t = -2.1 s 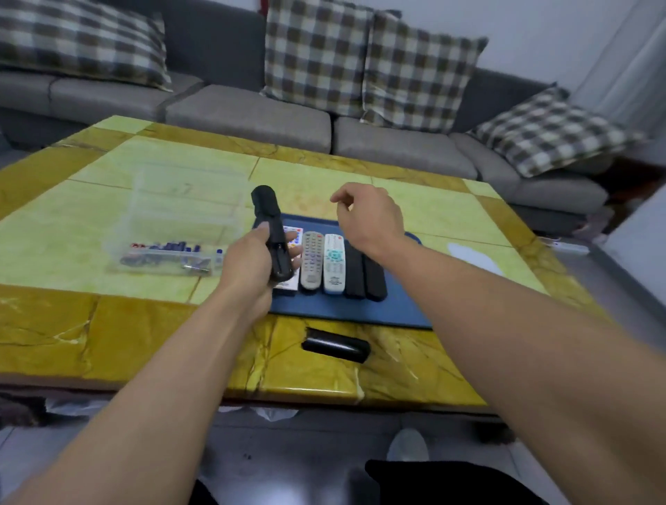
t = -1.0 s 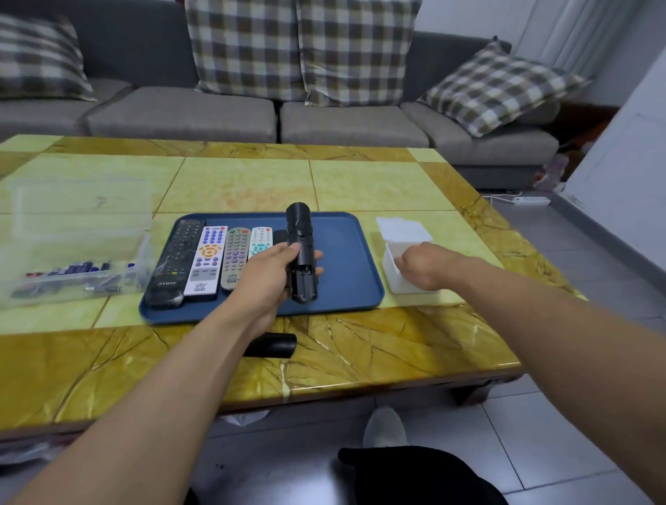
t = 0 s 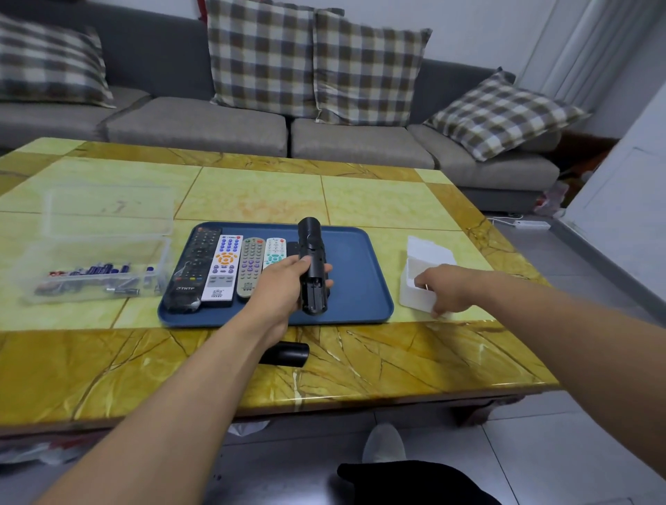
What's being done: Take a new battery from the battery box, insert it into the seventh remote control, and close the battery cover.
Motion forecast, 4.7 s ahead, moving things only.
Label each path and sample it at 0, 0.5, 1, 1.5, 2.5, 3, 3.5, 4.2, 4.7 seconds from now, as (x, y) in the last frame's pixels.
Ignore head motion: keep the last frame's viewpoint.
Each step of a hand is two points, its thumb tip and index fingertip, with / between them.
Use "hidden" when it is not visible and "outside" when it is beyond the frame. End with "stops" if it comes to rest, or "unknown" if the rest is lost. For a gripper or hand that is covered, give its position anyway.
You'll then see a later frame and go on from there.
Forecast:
slim black remote control: (312, 266) (316, 267) (319, 274) (306, 270) (257, 264) (255, 263) (268, 266) (253, 260) (233, 262)
black and gold battery: hidden hidden hidden (372, 236) (309, 259) (271, 273) (274, 277) (252, 285) (239, 290)
black and gold battery: hidden hidden hidden (386, 257) hidden hidden hidden hidden (282, 294)
small white lidded battery box: (427, 279) (429, 289) (411, 291) stops
left hand: (305, 257)/(318, 258) (308, 259)/(322, 258) (313, 264)/(327, 264) (298, 260)/(313, 261) (247, 266)/(267, 265) (248, 260)/(269, 258) (257, 262)/(281, 262) (244, 260)/(267, 262) (227, 259)/(243, 254)
right hand: (433, 315)/(427, 298) (432, 305)/(422, 294) (438, 296)/(431, 286) (376, 235)/(368, 235) (255, 306)/(254, 270) (267, 279)/(260, 263) (267, 287)/(267, 269) (249, 293)/(246, 274) (276, 289)/(278, 256)

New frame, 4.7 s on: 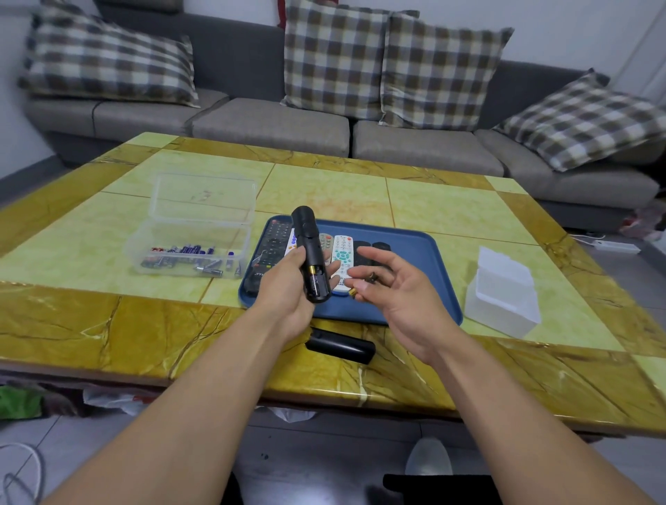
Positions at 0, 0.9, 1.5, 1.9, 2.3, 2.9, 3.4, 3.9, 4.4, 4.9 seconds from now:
slim black remote control: (310, 254) (323, 252) (318, 253) (330, 249) (318, 252) (288, 253) (334, 253) (348, 258) (346, 257) (407, 263)
black battery cover: (340, 346) (340, 346) (340, 346) (340, 346) (340, 346) (358, 298) (358, 284) (367, 287) (363, 283) (411, 278)
black and gold battery: (313, 281) (327, 281) (325, 283) (325, 289) (325, 294) (307, 279) hidden hidden hidden hidden
black and gold battery: (359, 289) (342, 279) (334, 280) (340, 281) (335, 291) (315, 275) hidden hidden hidden hidden
left hand: (306, 250)/(320, 248) (317, 252)/(331, 249) (327, 266)/(332, 256) (338, 267)/(343, 248) (335, 277)/(331, 255) (292, 242)/(297, 247) (350, 261)/(344, 255) (358, 264)/(349, 252) (353, 259)/(350, 254) (372, 280)/(363, 253)
right hand: (354, 284)/(357, 252) (346, 282)/(343, 275) (330, 291)/(334, 276) (337, 295)/(346, 298) (337, 314)/(346, 305) (361, 310)/(367, 300) (354, 280)/(363, 270) (375, 281)/(363, 289) (365, 284)/(367, 284) (412, 276)/(416, 267)

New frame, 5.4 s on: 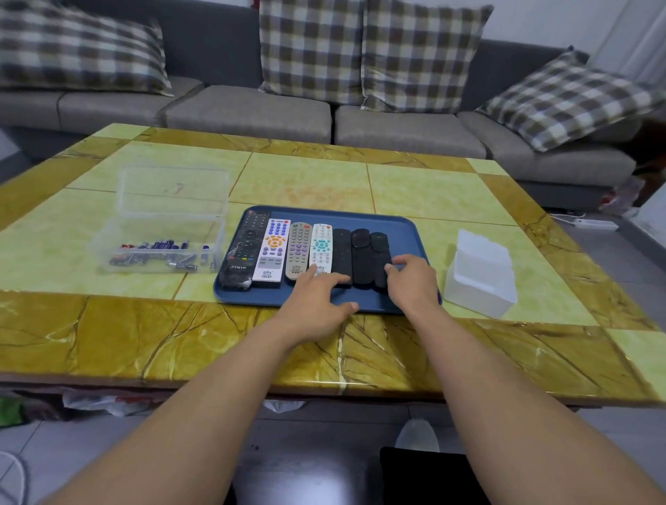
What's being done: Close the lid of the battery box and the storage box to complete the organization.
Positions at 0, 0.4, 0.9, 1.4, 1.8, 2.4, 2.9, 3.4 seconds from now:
small white lidded battery box: (481, 278) (470, 271) (473, 283) (479, 292) (471, 290) (480, 281) (480, 281) hidden
clear plastic storage box: (163, 236) (163, 236) (163, 236) (163, 236) (163, 236) (163, 236) (163, 236) (191, 236)
left hand: (356, 301)/(349, 273) (374, 294)/(371, 269) (468, 309)/(436, 256) (476, 306)/(426, 238) (473, 304)/(459, 257) (360, 257)/(344, 218) (198, 277)/(192, 252) (146, 250)/(79, 225)
right hand: (391, 262)/(394, 260) (478, 257)/(491, 240) (483, 282)/(504, 264) (545, 250)/(498, 256) (482, 290)/(475, 278) (401, 257)/(395, 245) (213, 244)/(219, 212) (192, 187)/(213, 162)

